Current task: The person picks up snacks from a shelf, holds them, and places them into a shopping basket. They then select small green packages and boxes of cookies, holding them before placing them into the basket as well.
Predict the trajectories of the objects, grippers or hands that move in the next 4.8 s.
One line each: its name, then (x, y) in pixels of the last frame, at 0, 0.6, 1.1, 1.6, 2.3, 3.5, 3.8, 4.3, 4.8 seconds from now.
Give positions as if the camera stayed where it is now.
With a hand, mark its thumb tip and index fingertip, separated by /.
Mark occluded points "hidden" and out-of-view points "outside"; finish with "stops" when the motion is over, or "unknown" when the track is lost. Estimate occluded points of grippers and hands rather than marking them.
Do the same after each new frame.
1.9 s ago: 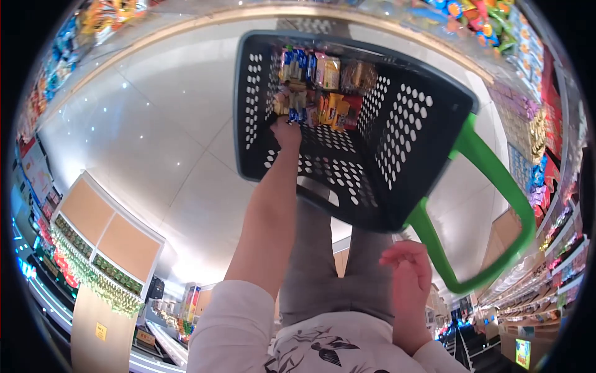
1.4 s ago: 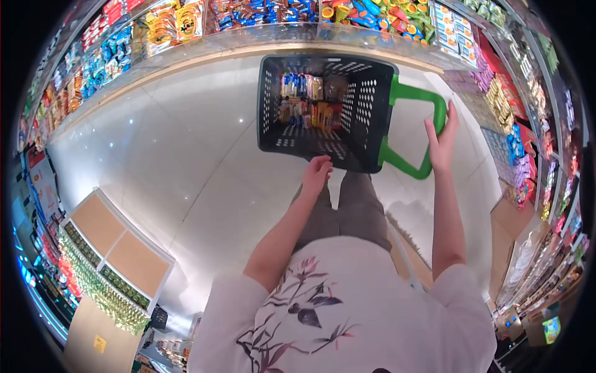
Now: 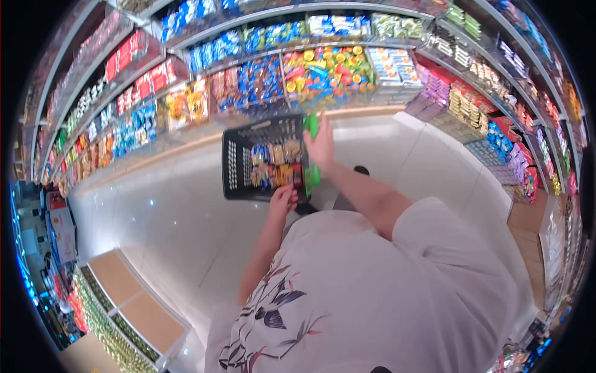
bunch of blue and cream cookie packs: hidden hidden hidden hidden outside outside outside (334, 8) (337, 9)
left hand: (289, 189)/(291, 187) (382, 109)/(390, 110) (392, 78)/(398, 81) (327, 42)/(337, 39) (292, 16)/(299, 10) outside outside (334, 2)/(339, 5) (322, 7)/(331, 7)
right hand: (306, 133)/(325, 114) (372, 127)/(366, 119) (392, 91)/(387, 83) (325, 36)/(321, 36) outside outside outside (336, 13)/(339, 11) (354, 4)/(351, 7)

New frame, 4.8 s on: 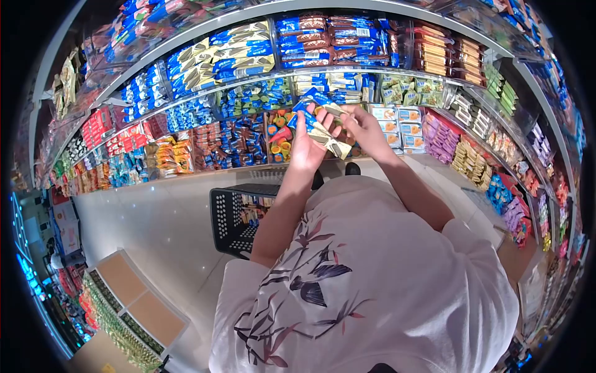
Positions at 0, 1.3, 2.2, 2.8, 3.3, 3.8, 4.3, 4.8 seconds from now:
bunch of blue and cream cookie packs: (318, 123) (318, 141) (263, 177) (248, 180) (242, 164) (261, 149) (288, 151) (293, 149)
left hand: (297, 114)/(312, 106) (294, 120)/(302, 121) (239, 160)/(246, 166) (223, 167)/(231, 171) (231, 153)/(239, 151) (250, 137)/(257, 126) (274, 139)/(286, 137) (288, 137)/(295, 135)
right hand: (344, 117)/(341, 113) (329, 155)/(326, 129) (187, 72)/(174, 55) (185, 60)/(183, 52) (248, 173)/(240, 160) (275, 157)/(276, 142) (295, 145)/(292, 147) (297, 166)/(291, 156)

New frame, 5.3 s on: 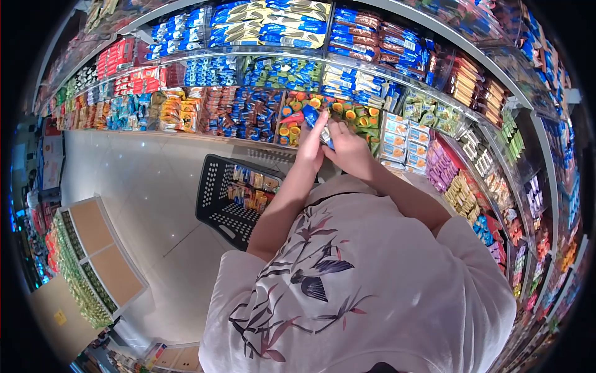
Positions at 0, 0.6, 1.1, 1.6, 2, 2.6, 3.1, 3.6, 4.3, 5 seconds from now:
bunch of blue and cream cookie packs: (320, 127) (319, 122) (324, 119) (346, 98) (359, 97) (354, 103) (351, 102) (354, 101) (356, 104) (356, 108)
left hand: (322, 114)/(325, 113) (315, 109)/(318, 101) (314, 103)/(325, 103) (334, 81)/(341, 85) (339, 79)/(356, 73) (337, 87)/(350, 76) (343, 87)/(350, 73) (345, 88)/(358, 74) (348, 92)/(360, 75) (348, 95)/(354, 78)
right hand: (325, 147)/(330, 123) (327, 137)/(330, 122) (342, 123)/(345, 108) (378, 97)/(384, 81) (389, 96)/(393, 82) (385, 98)/(386, 86) (374, 96)/(379, 87) (376, 95)/(379, 86) (380, 99)/(382, 90) (380, 102)/(383, 93)

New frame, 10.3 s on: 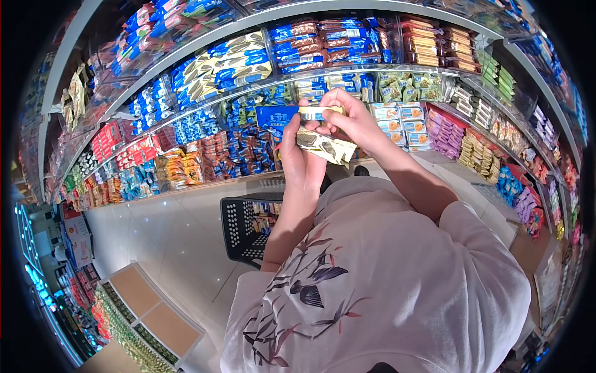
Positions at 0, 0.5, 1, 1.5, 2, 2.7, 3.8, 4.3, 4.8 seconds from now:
right hand: (324, 114)/(321, 107) (326, 114)/(324, 108) (323, 120)/(322, 113) (322, 120)/(320, 114) (323, 121)/(321, 116) (324, 122)/(322, 116) (320, 116)/(320, 109) (325, 113)/(325, 106) (306, 116)/(308, 109)

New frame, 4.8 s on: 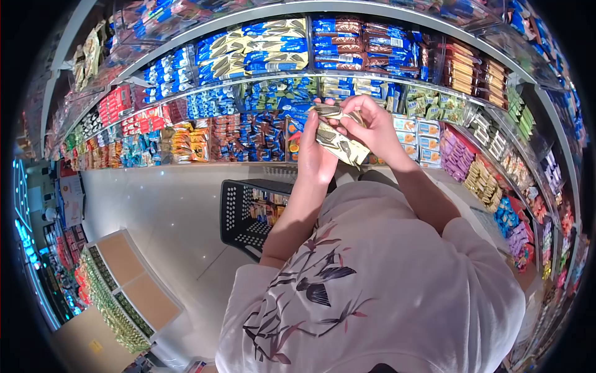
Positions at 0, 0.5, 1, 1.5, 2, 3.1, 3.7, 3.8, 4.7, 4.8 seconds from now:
bunch of blue and cream cookie packs: (335, 132) (348, 158) (317, 249) (256, 315) (235, 314) (253, 193) (258, 188) (255, 189) (232, 215) (232, 215)
left hand: (310, 113)/(322, 102) (313, 151)/(328, 134) (310, 246)/(305, 237) (250, 313)/(247, 304) (239, 307)/(238, 300) (241, 271)/(248, 267) (240, 267)/(247, 264) (240, 267)/(247, 264) (228, 287)/(234, 279) (228, 292)/(233, 284)
right hand: (343, 121)/(346, 114) (369, 156)/(367, 142) (338, 229)/(324, 234) (277, 305)/(274, 302) (257, 317)/(246, 299) (258, 203)/(264, 200) (253, 191)/(258, 189) (254, 196)/(258, 191) (223, 306)/(219, 302) (229, 320)/(226, 317)

